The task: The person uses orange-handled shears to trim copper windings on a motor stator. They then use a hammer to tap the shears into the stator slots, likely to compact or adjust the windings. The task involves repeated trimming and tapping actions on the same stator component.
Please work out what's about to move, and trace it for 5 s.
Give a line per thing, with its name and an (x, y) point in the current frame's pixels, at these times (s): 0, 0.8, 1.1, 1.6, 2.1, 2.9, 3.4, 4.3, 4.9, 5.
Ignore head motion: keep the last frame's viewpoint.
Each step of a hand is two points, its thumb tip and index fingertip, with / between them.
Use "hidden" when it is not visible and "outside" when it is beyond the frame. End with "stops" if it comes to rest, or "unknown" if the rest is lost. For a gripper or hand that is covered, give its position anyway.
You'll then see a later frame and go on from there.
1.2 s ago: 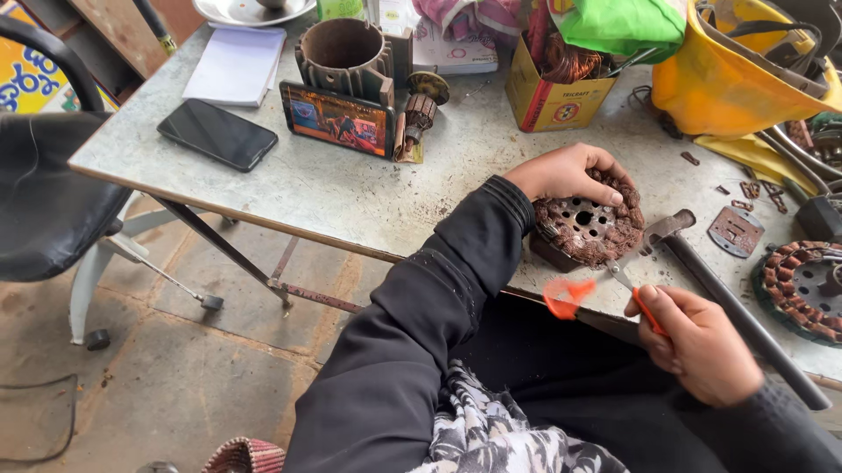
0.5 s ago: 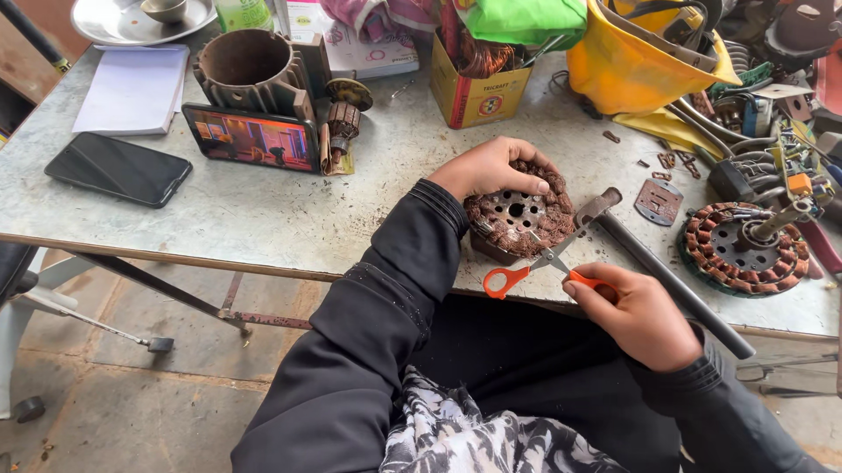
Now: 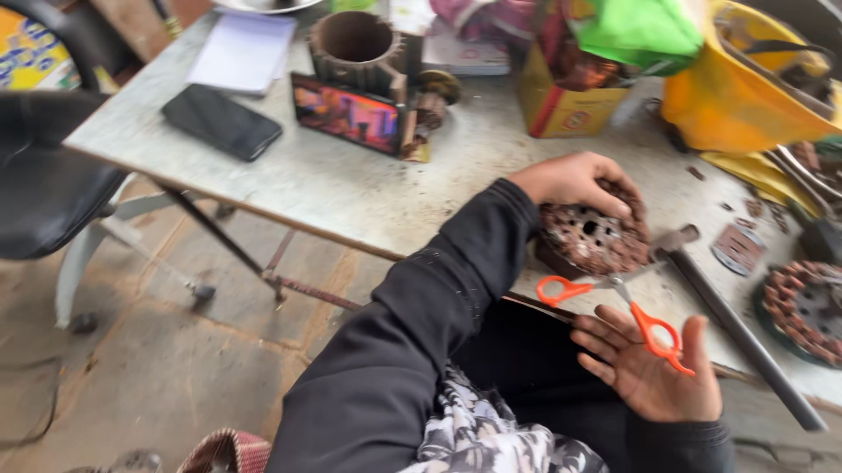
orange-handled scissors: (616, 282) (609, 284) (611, 285) (618, 285) (612, 286) (619, 297) (639, 297) (627, 303) (612, 308) (617, 306)
left hand: (624, 216)/(638, 200) (619, 218)/(635, 204) (621, 218)/(636, 205) (619, 215)/(637, 203) (617, 215)/(636, 204) (623, 215)/(639, 203) (642, 213)/(658, 203) (634, 217)/(651, 203) (615, 221)/(631, 205) (618, 221)/(636, 206)
right hand: (693, 312)/(594, 307) (659, 338)/(576, 287) (670, 328)/(569, 279) (675, 299)/(584, 320) (634, 300)/(590, 332) (604, 311)/(601, 341) (625, 312)/(625, 340) (613, 328)/(610, 340) (591, 337)/(616, 335) (594, 338)/(626, 330)

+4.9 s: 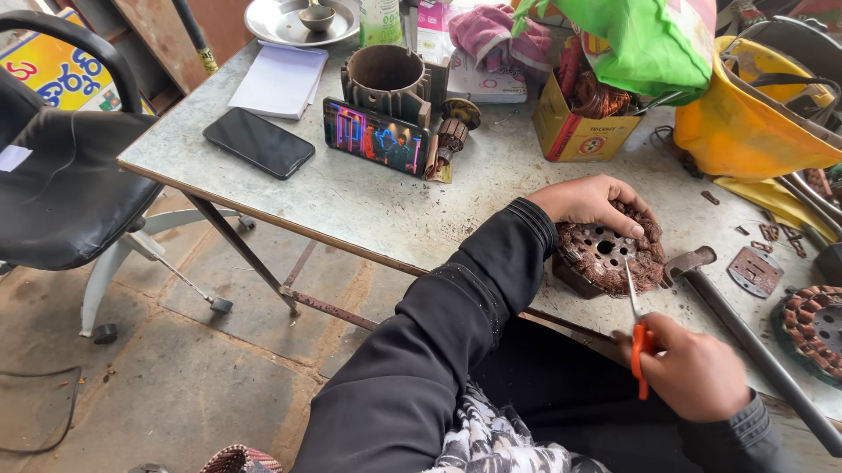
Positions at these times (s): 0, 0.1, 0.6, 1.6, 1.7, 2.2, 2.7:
orange-handled scissors: (637, 317) (641, 315) (656, 319) (727, 345) (744, 346) (743, 341) (700, 334)
left hand: (637, 236)/(652, 222) (640, 235)/(657, 223) (665, 229)/(679, 219) (726, 231)/(734, 218) (729, 231)/(737, 218) (724, 229)/(729, 216) (693, 228)/(704, 214)
right hand: (617, 344)/(640, 343) (619, 345)/(650, 339) (625, 341)/(629, 345) (732, 377)/(713, 386) (762, 373)/(731, 388) (769, 362)/(733, 384) (712, 357)/(690, 375)

